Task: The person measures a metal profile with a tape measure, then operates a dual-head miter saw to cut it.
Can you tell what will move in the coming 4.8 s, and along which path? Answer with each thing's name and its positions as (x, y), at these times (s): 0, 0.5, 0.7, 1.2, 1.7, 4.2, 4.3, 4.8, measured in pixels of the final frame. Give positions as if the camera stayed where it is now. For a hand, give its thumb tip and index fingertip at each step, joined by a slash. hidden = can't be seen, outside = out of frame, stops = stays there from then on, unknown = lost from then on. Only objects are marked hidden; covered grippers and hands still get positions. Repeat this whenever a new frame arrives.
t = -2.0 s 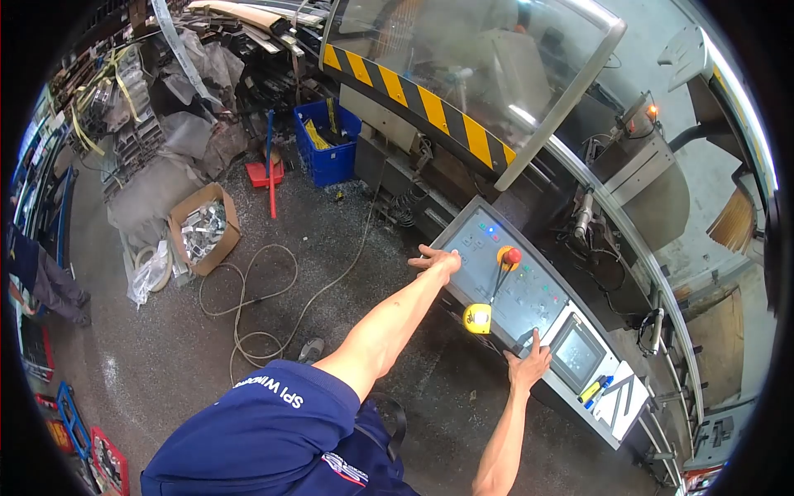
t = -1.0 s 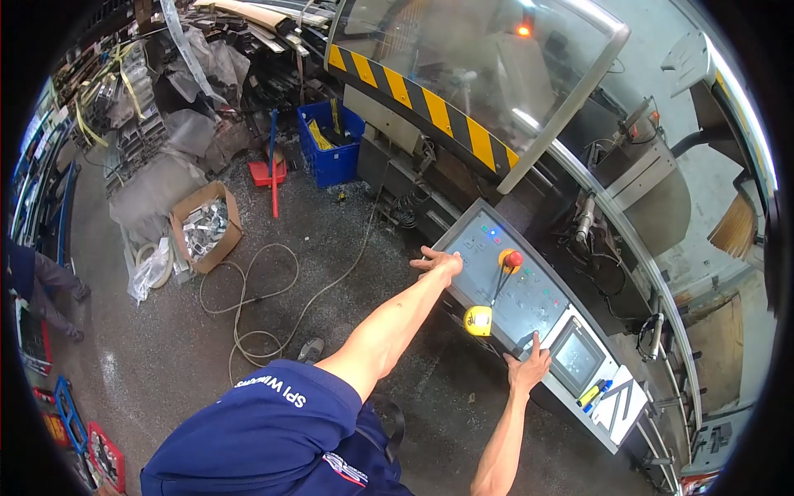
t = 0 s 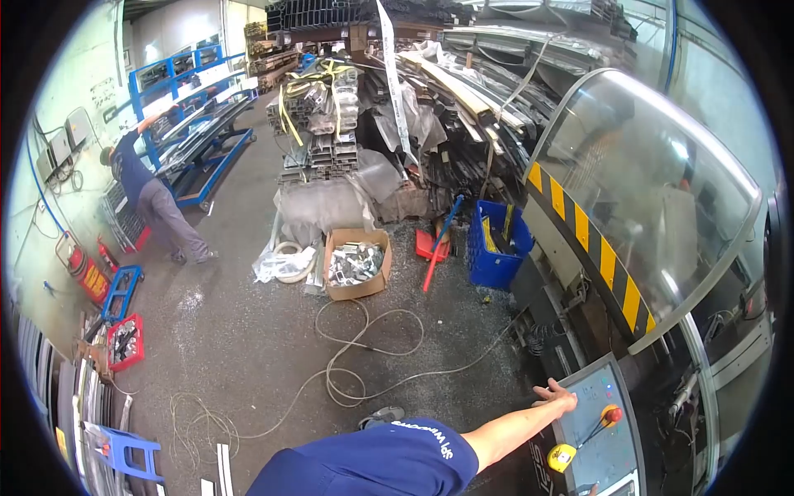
left hand: (561, 381)/(538, 383) (575, 393)/(545, 377) (574, 395)/(542, 377) (575, 393)/(542, 378) (574, 392)/(542, 377) (426, 323)/(423, 319) (442, 312)/(438, 309) (463, 298)/(460, 297)
right hand: (574, 494)/outside outside/(590, 495) outside outside outside/(588, 495) (475, 381)/(478, 386) (493, 366)/(494, 368) (517, 373)/(520, 373)

